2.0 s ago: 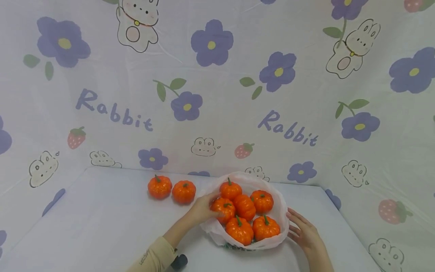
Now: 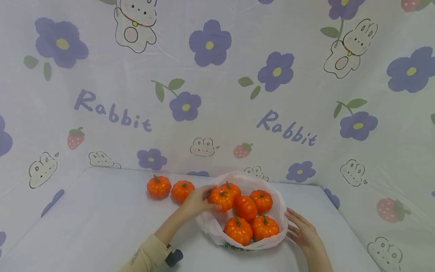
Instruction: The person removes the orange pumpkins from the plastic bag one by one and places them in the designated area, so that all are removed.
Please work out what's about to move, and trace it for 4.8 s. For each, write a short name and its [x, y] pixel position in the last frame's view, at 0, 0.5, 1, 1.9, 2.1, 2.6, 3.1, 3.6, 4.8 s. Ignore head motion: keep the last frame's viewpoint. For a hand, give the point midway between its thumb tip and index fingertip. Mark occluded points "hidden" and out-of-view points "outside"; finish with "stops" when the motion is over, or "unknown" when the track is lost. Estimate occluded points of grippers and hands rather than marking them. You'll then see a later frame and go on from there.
small orange pumpkin: [220, 199] [209, 189] [196, 180] [169, 169] [162, 168] [147, 167] [139, 173] [135, 180] [136, 186]
left hand: [222, 190] [212, 181] [200, 173] [175, 164] [169, 163] [155, 163] [147, 168] [143, 175] [145, 178]

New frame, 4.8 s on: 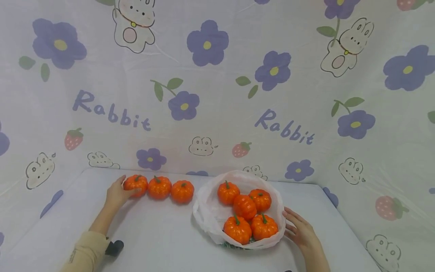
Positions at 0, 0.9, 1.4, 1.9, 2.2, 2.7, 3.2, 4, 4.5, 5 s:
left hand: [144, 178] [158, 169] [171, 169] [188, 173] [198, 177] [213, 188] [225, 196] [236, 210] [237, 217] [235, 218]

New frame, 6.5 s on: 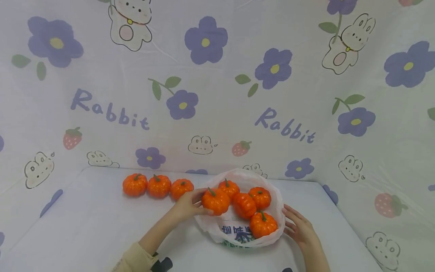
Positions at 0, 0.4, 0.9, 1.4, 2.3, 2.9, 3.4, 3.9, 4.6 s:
small orange pumpkin: [215, 202] [200, 194] [183, 189] [164, 183] [135, 181] [116, 180] [108, 183] [107, 187] [107, 189]
left hand: [215, 194] [201, 188] [185, 183] [168, 178] unknown

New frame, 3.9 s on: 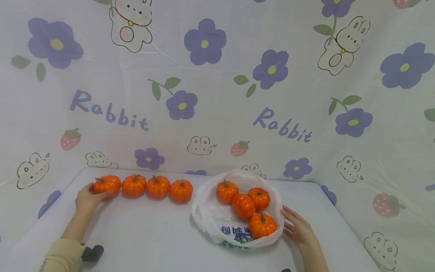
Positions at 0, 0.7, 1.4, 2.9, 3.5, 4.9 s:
left hand: [114, 183] [114, 182] [120, 175] [158, 167] [174, 169] [226, 184]

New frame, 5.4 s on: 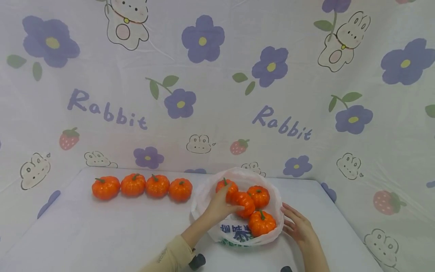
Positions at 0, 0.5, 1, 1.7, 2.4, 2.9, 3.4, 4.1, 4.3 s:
small orange pumpkin: [243, 205] [244, 205] [243, 204] [237, 207] [232, 207] [225, 204] [214, 200] [193, 198] [187, 197]
left hand: [239, 189] [246, 191] [246, 191] [238, 195] [232, 198] [225, 195] [215, 193] [196, 192] [190, 191]

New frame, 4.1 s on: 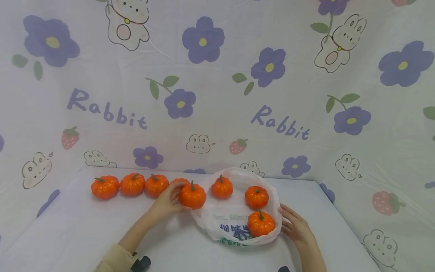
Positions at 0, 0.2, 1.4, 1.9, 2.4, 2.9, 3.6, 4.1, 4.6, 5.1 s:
small orange pumpkin: [192, 196] [187, 195] [174, 203] [172, 209] stops
left hand: [196, 190] [190, 190] [178, 196] [177, 201] [177, 197] [179, 188] [196, 185] [209, 187] [226, 190] [238, 193]

